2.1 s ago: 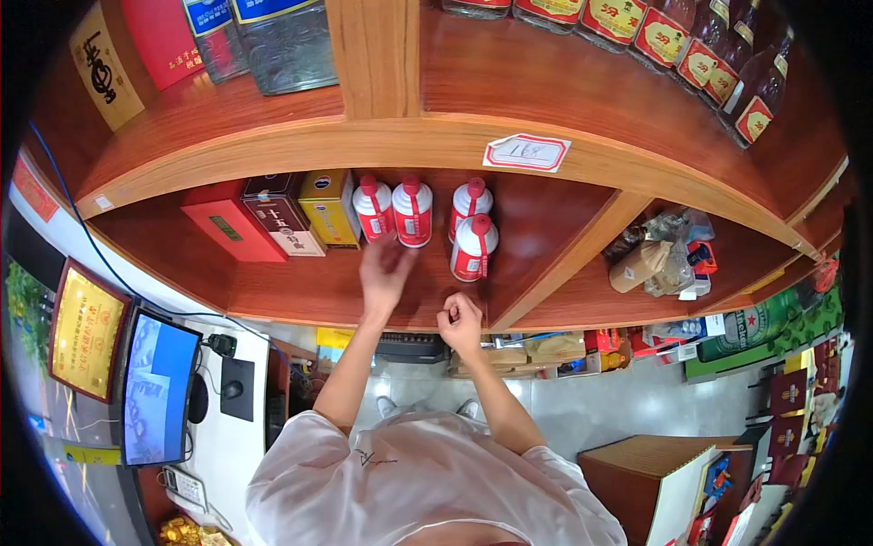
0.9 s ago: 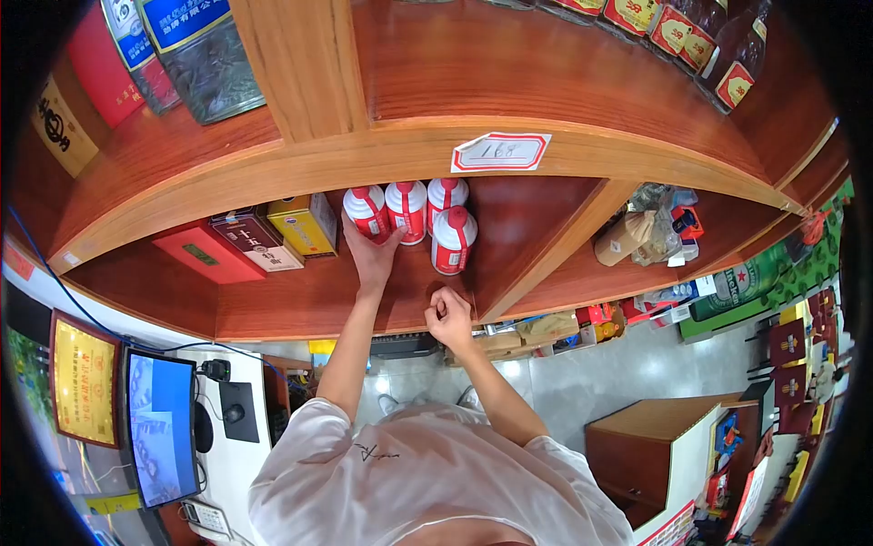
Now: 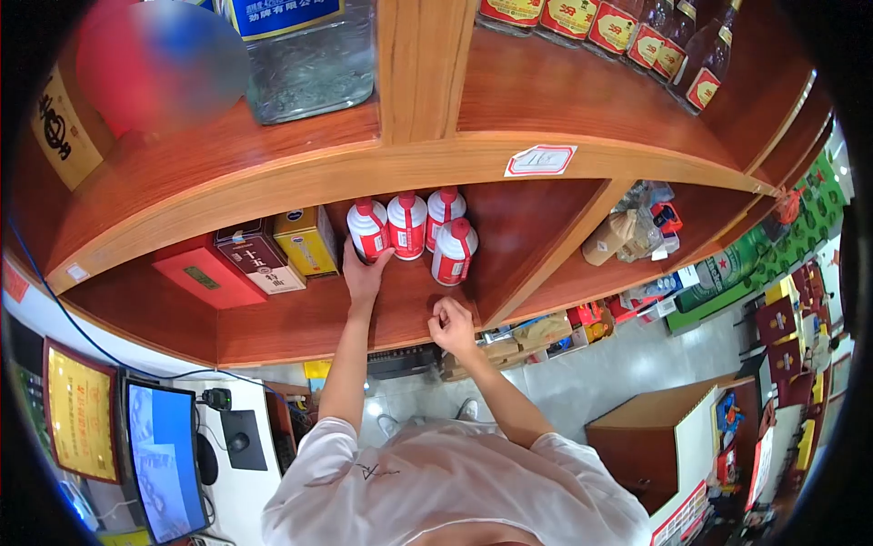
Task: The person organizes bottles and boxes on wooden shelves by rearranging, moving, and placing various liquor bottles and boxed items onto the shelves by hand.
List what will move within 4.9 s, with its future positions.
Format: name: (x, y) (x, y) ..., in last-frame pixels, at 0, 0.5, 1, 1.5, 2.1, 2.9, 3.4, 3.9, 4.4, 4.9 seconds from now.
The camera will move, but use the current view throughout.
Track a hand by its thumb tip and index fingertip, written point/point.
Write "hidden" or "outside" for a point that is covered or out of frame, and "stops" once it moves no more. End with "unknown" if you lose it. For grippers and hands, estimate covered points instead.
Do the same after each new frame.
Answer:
white liquor bottle with red label and cap: hidden hidden hidden hidden hidden (717, 96) (712, 88) (768, 153) (702, 398) (424, 331)
left hand: (392, 249)/(359, 230) (397, 256)/(359, 227) (430, 360)/(423, 357) (496, 364)/(492, 362) (516, 371)/(515, 369) (531, 357)/(529, 354) (553, 356)/(552, 351) (589, 368)/(586, 359) (678, 435)/(693, 361) (448, 350)/(400, 324)
right hand: (435, 315)/(439, 313) (445, 362)/(443, 343) (791, 201)/(786, 197) (697, 77)/(706, 58) (685, 55)/(691, 38) (722, 79)/(736, 55) (726, 64)/(735, 51) (786, 139)/(792, 121) (697, 435)/(716, 409) (415, 347)/(408, 321)

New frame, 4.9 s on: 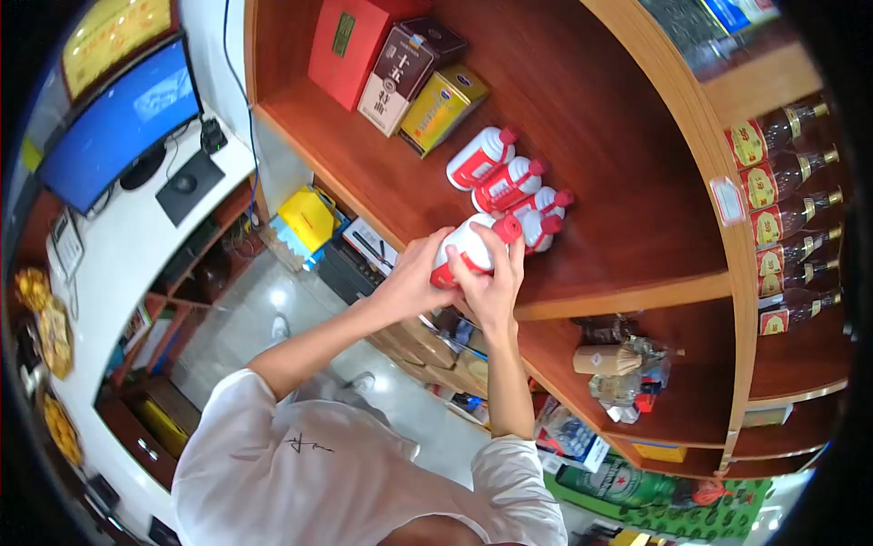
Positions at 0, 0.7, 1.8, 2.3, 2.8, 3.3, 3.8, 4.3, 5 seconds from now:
white liquor bottle with red label and cap: (472, 250) (489, 204) (494, 210) stops
white liquor bottle with red label and cap: (779, 371) (779, 371) (779, 371) (779, 371) (779, 371) (779, 384) (780, 398) (614, 519) (440, 291)
left hand: (456, 289)/(450, 228) (470, 228)/(476, 176) (428, 244)/(429, 239) (475, 393)/(470, 391) (557, 410)/(556, 410) (515, 394)/(512, 389) (576, 437)/(576, 432) (558, 542)/(603, 489) (422, 324)/(429, 266)
right hand: (452, 252)/(477, 225) (464, 238)/(486, 231) (458, 422)/(466, 418) (574, 456)/(577, 453) (771, 430)/(775, 426) (781, 289)/(792, 281) (781, 394)/(797, 392) (595, 535)/(646, 503) (413, 314)/(465, 264)

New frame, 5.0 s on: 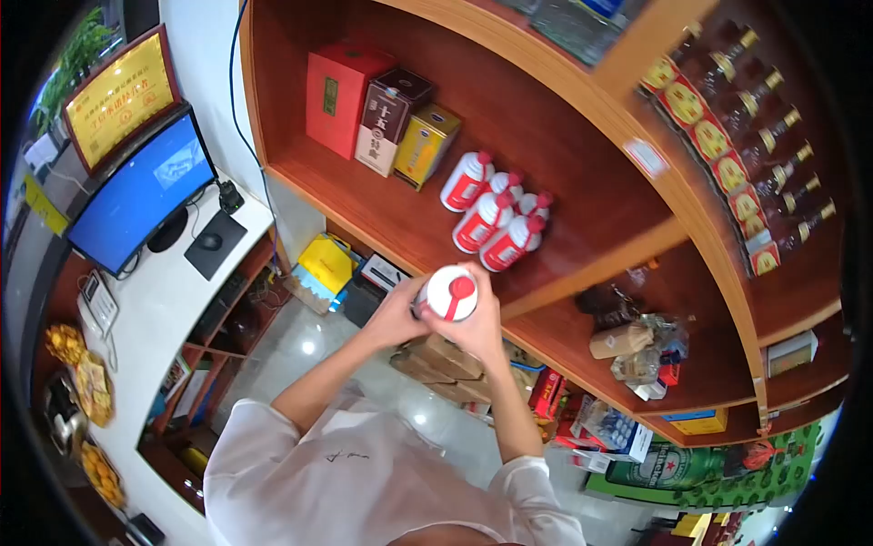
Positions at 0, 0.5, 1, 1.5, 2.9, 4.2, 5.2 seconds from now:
white liquor bottle with red label and cap: (447, 296) (437, 211) (438, 219) (449, 202) hidden hidden hidden
wide white bottle with gold label: (791, 354) (791, 354) (791, 354) (791, 354) (791, 354) (781, 395) (791, 304)
left hand: (436, 325)/(435, 277) (429, 235)/(433, 199) (447, 224)/(446, 197) (450, 227)/(450, 198) (472, 438)/(469, 434) (739, 443)/(745, 431) (778, 313)/(794, 277)
right hand: (425, 313)/(460, 267) (421, 215)/(462, 183) (412, 319)/(420, 315) (433, 358)/(437, 356) (561, 525)/(562, 523) (788, 395)/(802, 379) (767, 361)/(766, 340)

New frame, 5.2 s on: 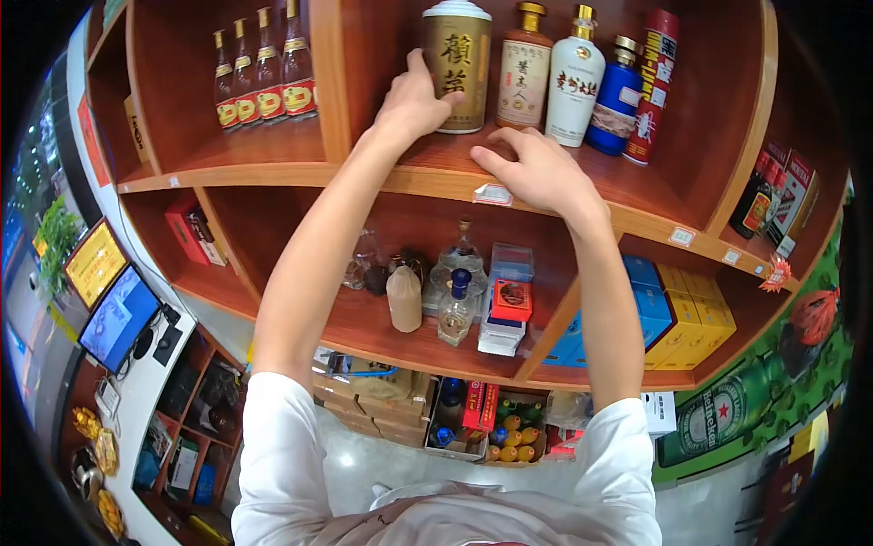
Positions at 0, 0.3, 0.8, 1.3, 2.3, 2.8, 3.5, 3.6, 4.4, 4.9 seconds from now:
wide white bottle with gold label: (457, 68) (458, 66) (463, 62) (470, 63) hidden hidden (427, 68) (427, 68) (427, 68) hidden
left hand: (459, 99)/(416, 53) (462, 89)/(431, 50) (462, 84)/(432, 43) (468, 86)/(438, 46) (488, 250)/(478, 241) outside/(413, 544) (371, 520)/(372, 521) (369, 522)/(372, 524) (329, 535)/(338, 534) (345, 545)/(351, 542)
right hand: (477, 154)/(496, 141) (483, 156)/(497, 149) (489, 159)/(500, 150) (487, 160)/(495, 153) (497, 179)/(506, 150) (486, 161)/(489, 151) (497, 151)/(496, 131) (496, 147)/(496, 129) (470, 516)/(471, 508) outside

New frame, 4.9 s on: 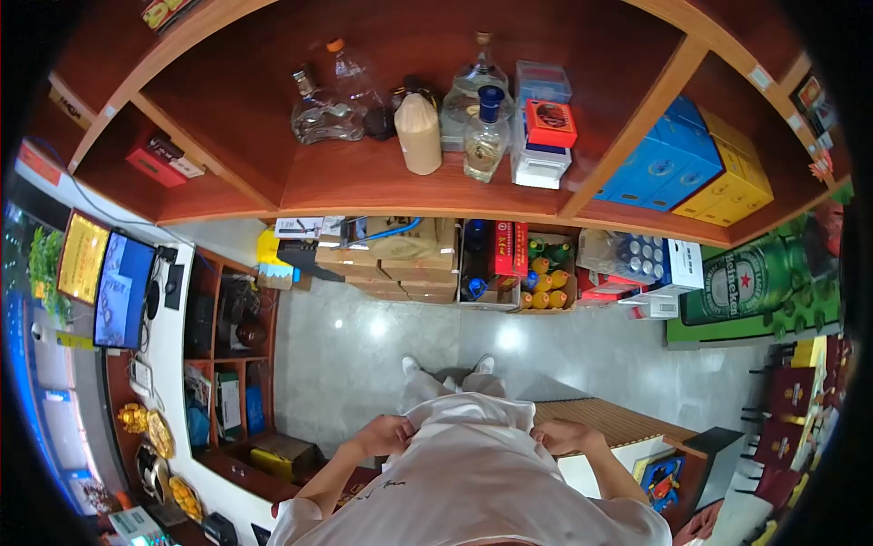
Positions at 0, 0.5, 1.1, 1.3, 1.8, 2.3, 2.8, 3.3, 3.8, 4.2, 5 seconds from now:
left hand: (406, 446)/(410, 439) (370, 429)/(374, 422) (371, 405)/(375, 400) (381, 398)/(381, 398) (365, 362)/(365, 362) (390, 398)/(390, 395) (384, 416)/(383, 420) (367, 429)/(367, 433) (365, 434)/(374, 425) (372, 435)/(386, 411) (373, 440)/(386, 431)
right hand: (536, 449)/(536, 449) (497, 443)/(502, 440) (487, 408)/(488, 399) (485, 394)/(489, 390) (491, 350)/(494, 348) (492, 386)/(500, 376) (463, 413)/(472, 413) (445, 416)/(450, 418) (462, 420)/(469, 419) (449, 440)/(458, 431) (463, 439)/(466, 437)

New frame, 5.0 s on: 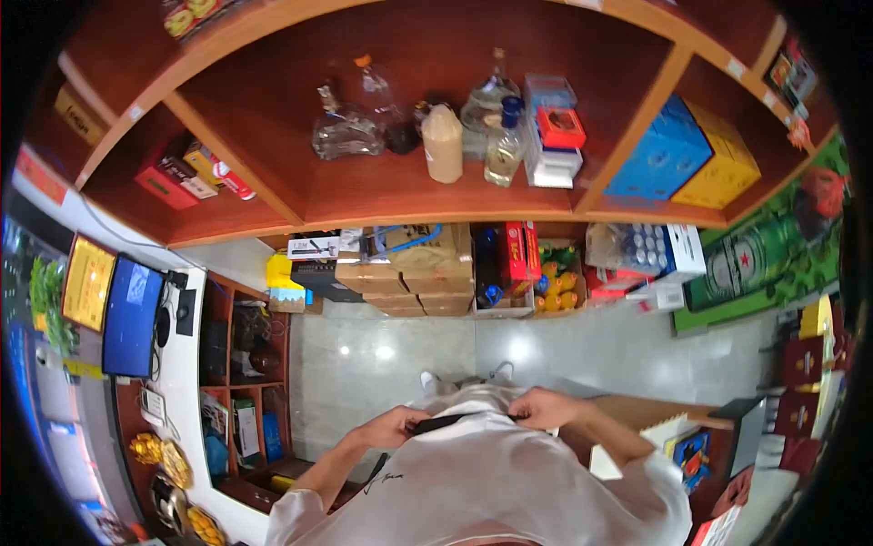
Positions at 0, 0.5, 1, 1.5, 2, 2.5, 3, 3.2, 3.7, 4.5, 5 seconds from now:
left hand: (424, 440)/(436, 430) (395, 436)/(415, 431) (399, 425)/(415, 411) (395, 411)/(413, 398) (393, 340)/(395, 322) (413, 290)/(414, 272) (401, 294)/(404, 279) (378, 275)/(380, 260) (187, 115)/(185, 104) outside outside
right hand: (514, 426)/(516, 424) (492, 425)/(490, 427) (477, 430)/(481, 434) (507, 311)/(511, 304) (499, 116)/(518, 102) (491, 122)/(502, 123) (493, 121)/(498, 120) (494, 123)/(499, 122) (488, 114)/(522, 92) outside outside

